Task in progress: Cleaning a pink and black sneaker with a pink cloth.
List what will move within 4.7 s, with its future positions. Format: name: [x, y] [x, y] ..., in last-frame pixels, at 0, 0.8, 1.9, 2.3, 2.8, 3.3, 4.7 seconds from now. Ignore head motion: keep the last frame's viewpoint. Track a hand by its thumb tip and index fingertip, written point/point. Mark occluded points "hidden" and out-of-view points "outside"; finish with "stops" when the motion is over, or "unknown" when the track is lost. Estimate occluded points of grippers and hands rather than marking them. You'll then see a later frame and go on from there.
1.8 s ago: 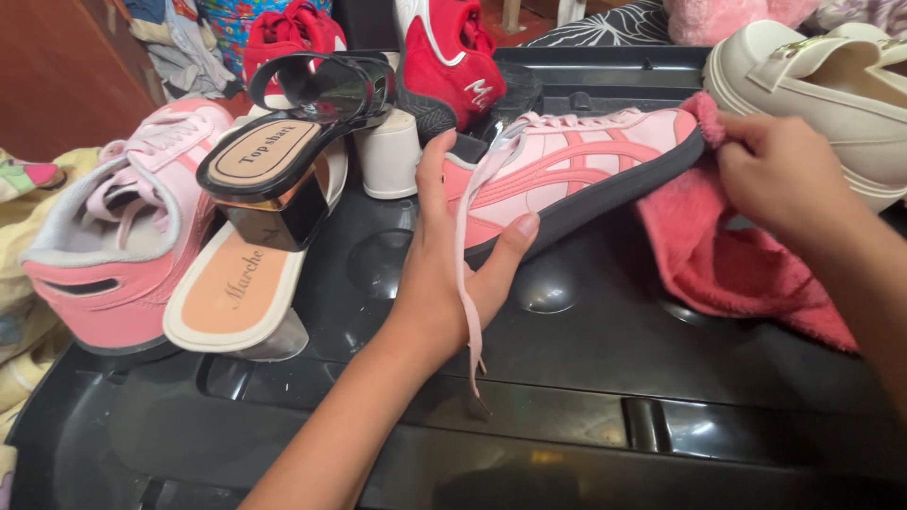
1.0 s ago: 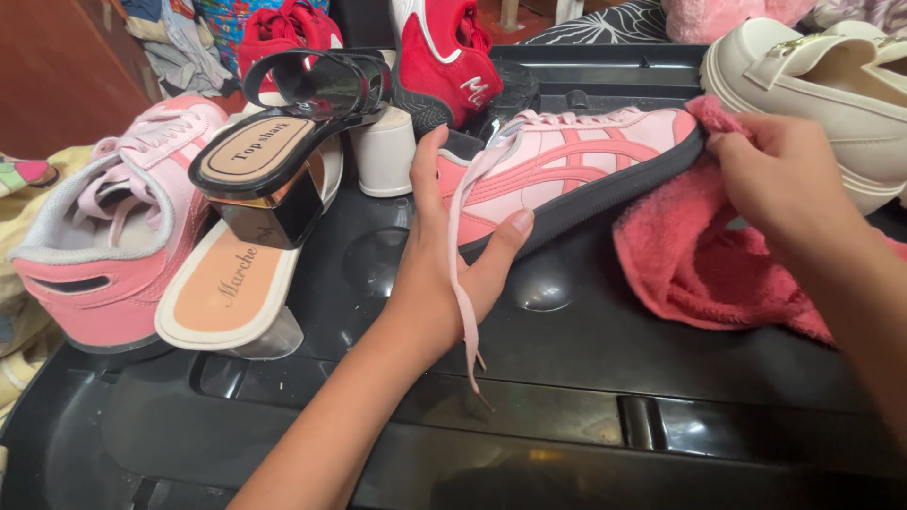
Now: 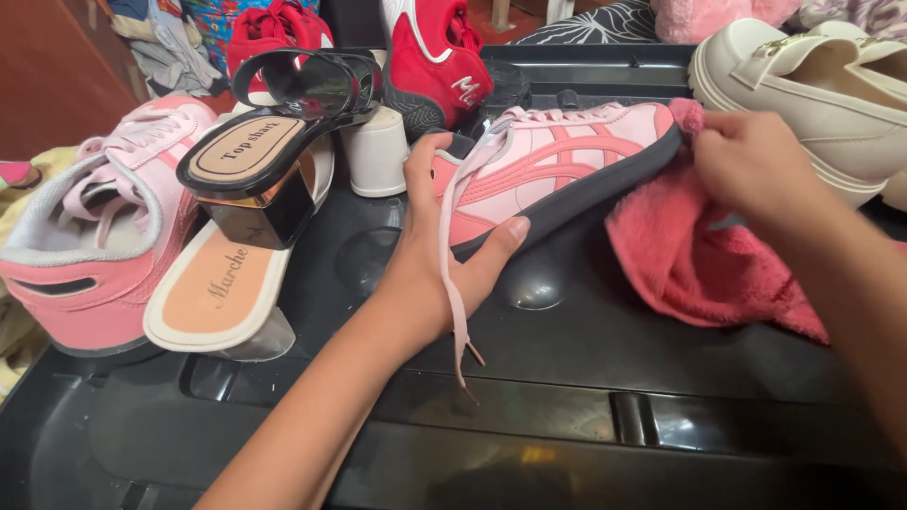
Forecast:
pink fluffy cloth: [709, 255] [718, 248] [738, 277] [753, 280] [704, 257] [713, 239] [702, 252]
left hand: [518, 228]/[442, 134] [523, 227]/[442, 133] [516, 210]/[432, 135] [520, 212]/[436, 137] [523, 211]/[438, 134] [518, 211]/[436, 136] [513, 210]/[440, 135]
right hand: [703, 133]/[678, 140] [721, 108]/[686, 120] [582, 224]/[581, 176] [640, 186]/[629, 132] [668, 127]/[662, 112] [657, 99]/[645, 103] [704, 131]/[704, 131]

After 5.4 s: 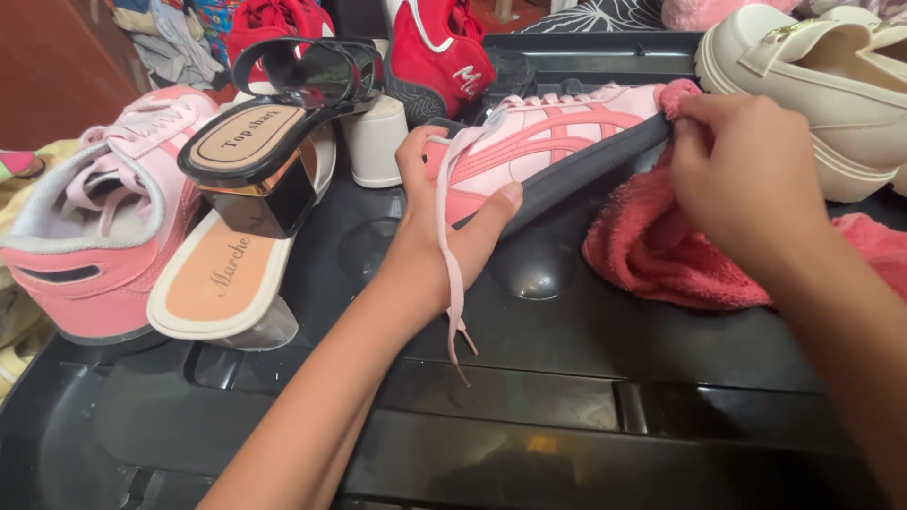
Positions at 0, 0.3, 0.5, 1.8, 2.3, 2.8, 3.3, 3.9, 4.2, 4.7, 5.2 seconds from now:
pink sneaker with black sole: [543, 152] [539, 152] [542, 127] [553, 156] [550, 170] [582, 170] [574, 181] [641, 155] [646, 157] [540, 154] [563, 150]
pink fluffy cloth: [687, 248] [773, 259] [735, 269] [732, 255] [683, 267] [782, 227] [768, 231] [770, 219] [762, 219] [715, 244] [687, 230]
left hand: [511, 195]/[437, 129] [513, 203]/[431, 126] [505, 199]/[429, 121] [518, 210]/[438, 118] [524, 223]/[448, 112] [494, 150]/[519, 91] [571, 142]/[556, 147] [632, 55]/[637, 80] [635, 67]/[647, 93] [555, 83]/[586, 91] [517, 54]/[556, 80]
right hand: [680, 121]/[677, 114] [615, 139]/[601, 121] [524, 195]/[503, 152] [730, 131]/[699, 89] [675, 161]/[647, 109] [792, 110]/[771, 108] [826, 70]/[798, 71] [828, 83]/[742, 117] [860, 79]/[798, 83] [572, 118]/[540, 146] [707, 100]/[675, 103]

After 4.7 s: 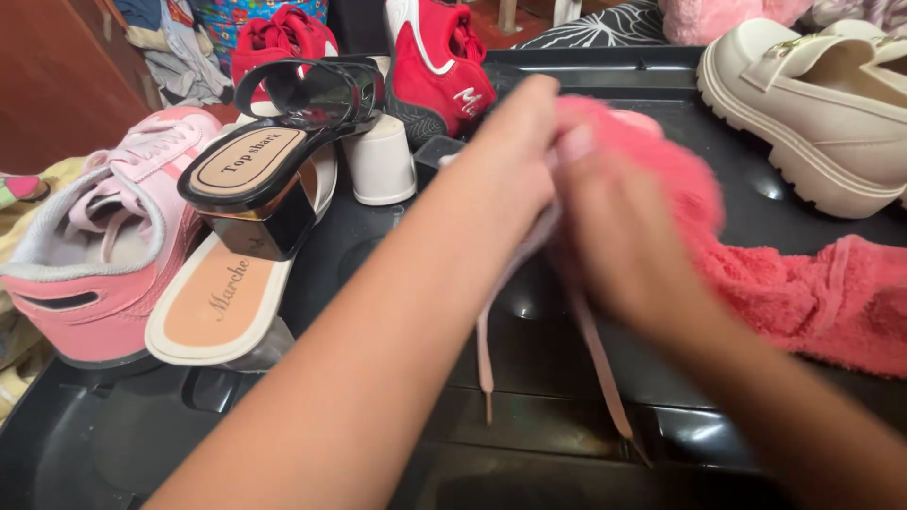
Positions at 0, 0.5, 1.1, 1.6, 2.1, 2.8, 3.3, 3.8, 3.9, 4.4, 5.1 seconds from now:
pink sneaker with black sole: [556, 177] [579, 174] [561, 162] [575, 171] [582, 171] [583, 175] [583, 175] [581, 178] [580, 179] [569, 167] [550, 188]
pink fluffy cloth: [737, 276] [707, 256] [767, 292] [776, 291] [778, 291] [786, 295] [786, 298] [783, 301] [788, 305] [791, 305] [786, 297]
left hand: [571, 108]/[602, 115] [533, 80]/[572, 105] [587, 90]/[617, 123] [601, 103]/[627, 133] [592, 108]/[625, 135] [622, 150]/[645, 147] [628, 152]/[646, 157] [615, 153]/[634, 159] [612, 157]/[630, 162] [613, 182]/[628, 179] [596, 243]/[596, 224]
right hand: [588, 147]/[556, 172] [726, 126]/[694, 128] [626, 148]/[608, 104] [631, 195]/[616, 142] [639, 181]/[625, 129] [637, 174]/[639, 139] [644, 168]/[643, 140] [640, 176]/[640, 140] [663, 175]/[662, 145] [656, 172]/[626, 134] [643, 201]/[592, 158]

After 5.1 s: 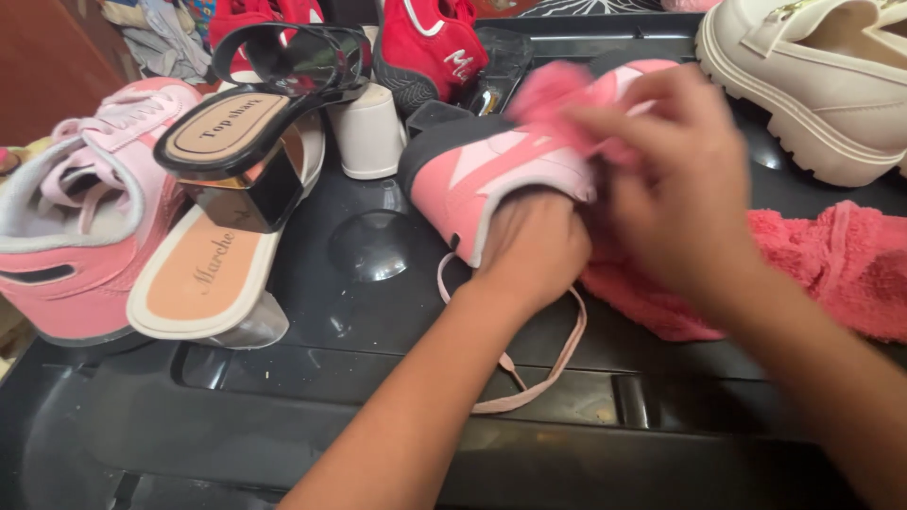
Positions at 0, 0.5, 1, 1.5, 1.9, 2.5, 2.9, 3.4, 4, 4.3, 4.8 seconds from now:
pink sneaker with black sole: [527, 159] [522, 160] [511, 163] [520, 168] [504, 181] [509, 177] stops
pink fluffy cloth: [765, 258] [762, 256] [696, 249] [704, 245] [693, 277] [684, 263] [685, 247] [677, 250] [680, 252] [680, 245] [680, 243]
left hand: [575, 215]/[575, 196] [576, 227]/[572, 217] [583, 158]/[568, 157] [594, 186]/[579, 189] [592, 186]/[585, 173] [595, 191]/[586, 174] [595, 185]/[586, 171] [590, 185]/[588, 174] [590, 187]/[581, 181] [591, 182]/[582, 174] [591, 188]/[576, 172]
right hand: [620, 166]/[567, 121] [585, 154]/[543, 115] [663, 62]/[630, 38] [691, 93]/[672, 68] [612, 109]/[599, 74] [627, 90]/[637, 77] [606, 67]/[617, 64] [621, 77]/[627, 74] [645, 96]/[650, 92] [622, 54]/[630, 52] [631, 56]/[640, 59]

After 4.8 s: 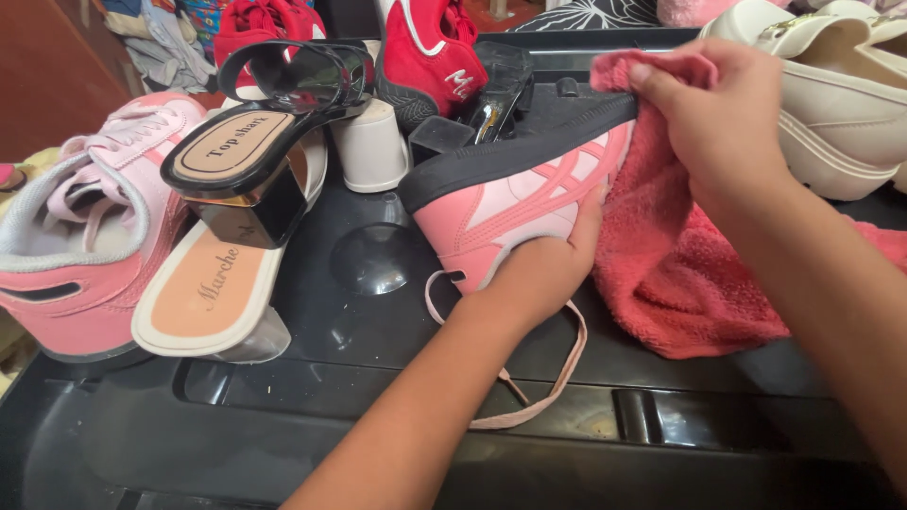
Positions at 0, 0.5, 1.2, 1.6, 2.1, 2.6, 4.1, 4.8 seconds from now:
right hand: [635, 72]/[644, 74] [652, 95]/[656, 95] [654, 80]/[659, 81] [663, 95]/[666, 95] [660, 85]/[664, 87] [660, 83]/[664, 89] [664, 84]/[659, 83] [656, 85]/[652, 83]

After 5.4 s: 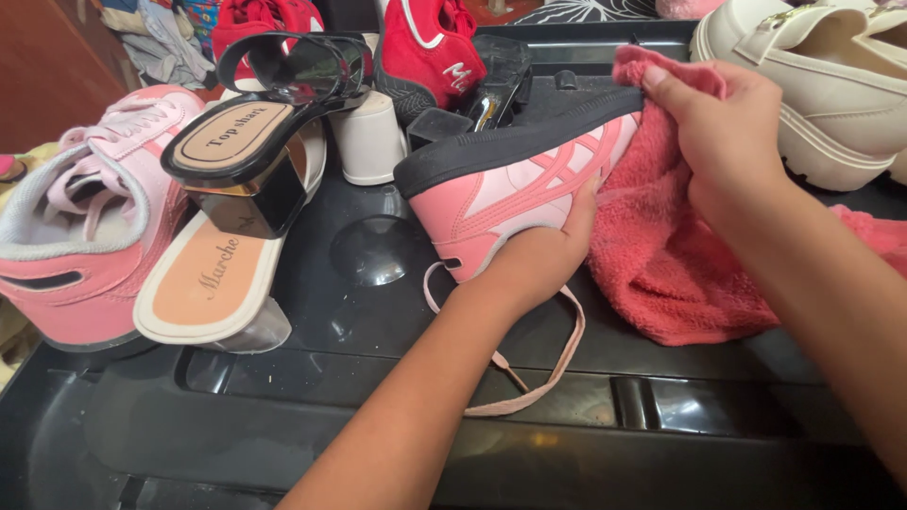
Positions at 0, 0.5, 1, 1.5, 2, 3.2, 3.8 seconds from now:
right hand: [652, 76]/[650, 75] [643, 66]/[636, 64] [645, 72]/[643, 68] [648, 91]/[650, 88] [648, 100]/[652, 99] [628, 96]/[635, 99] [625, 102]/[631, 103]

